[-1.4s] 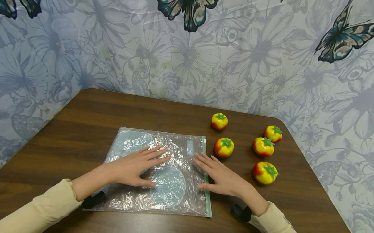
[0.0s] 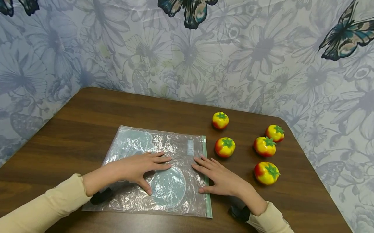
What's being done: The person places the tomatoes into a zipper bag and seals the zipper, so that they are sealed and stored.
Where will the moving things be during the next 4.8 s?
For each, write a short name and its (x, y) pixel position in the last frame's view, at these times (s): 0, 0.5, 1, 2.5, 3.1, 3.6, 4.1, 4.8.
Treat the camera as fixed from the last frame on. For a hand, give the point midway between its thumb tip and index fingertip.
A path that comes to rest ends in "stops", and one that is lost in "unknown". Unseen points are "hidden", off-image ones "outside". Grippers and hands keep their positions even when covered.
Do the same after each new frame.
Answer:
left hand: (161, 182) (160, 181) (160, 181) (160, 182) (161, 182) (161, 182) (180, 167) (197, 166)

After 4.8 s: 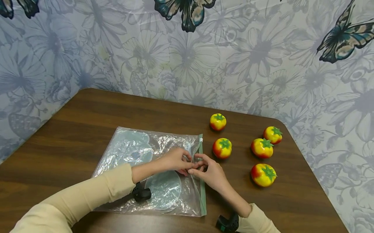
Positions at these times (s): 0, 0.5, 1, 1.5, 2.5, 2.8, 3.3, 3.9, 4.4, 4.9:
left hand: (193, 166) (189, 163) (186, 155) (180, 151) (183, 158) (184, 160) (184, 160) stops
right hand: (191, 165) (192, 165) (191, 166) (194, 165) (194, 167) (194, 169) (221, 161) (275, 160) (276, 170) (271, 173)

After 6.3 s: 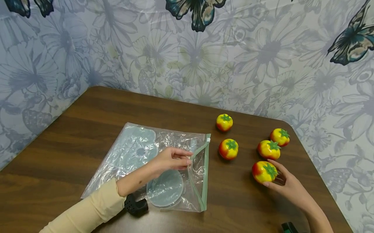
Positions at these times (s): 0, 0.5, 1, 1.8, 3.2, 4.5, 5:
yellow-red tomato: (265, 172) (252, 167) (230, 163) (206, 162) (200, 167) (183, 160) (174, 159)
left hand: (191, 161) (192, 161) (192, 161) (191, 161) (191, 156) (191, 151) (191, 149)
right hand: (267, 171) (254, 166) (233, 163) (209, 162) (205, 165) (190, 162) (184, 162)

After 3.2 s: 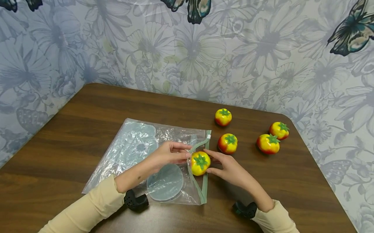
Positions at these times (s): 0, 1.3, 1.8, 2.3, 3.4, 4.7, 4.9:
yellow-red tomato: (199, 164) (182, 157) (172, 156) (169, 157) stops
left hand: (190, 153) (190, 148) (190, 146) stops
right hand: (204, 162) (189, 158) (183, 159) (180, 158) (180, 158) (187, 153) (194, 149)

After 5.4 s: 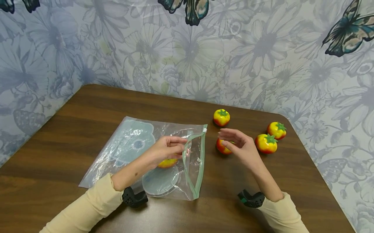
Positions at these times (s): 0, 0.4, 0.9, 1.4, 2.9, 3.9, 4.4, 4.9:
yellow-red tomato: (225, 144) (225, 144) (225, 144) (226, 144) (224, 142) (209, 150) (203, 155) (197, 158)
right hand: (222, 137) (234, 135) (232, 140) (229, 143) (227, 142) (212, 151) (205, 155) (198, 159)

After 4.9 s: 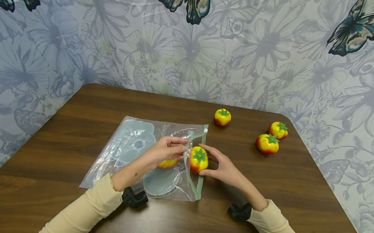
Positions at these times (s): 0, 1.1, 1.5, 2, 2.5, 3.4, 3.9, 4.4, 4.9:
yellow-red tomato: (198, 159) (195, 164) (190, 164) (189, 164) (187, 164) (182, 167) (177, 170) (173, 171) (173, 171)
right hand: (199, 160) (200, 162) (199, 164) (196, 164) (194, 165) (194, 171) (191, 175) (190, 176) (192, 174)

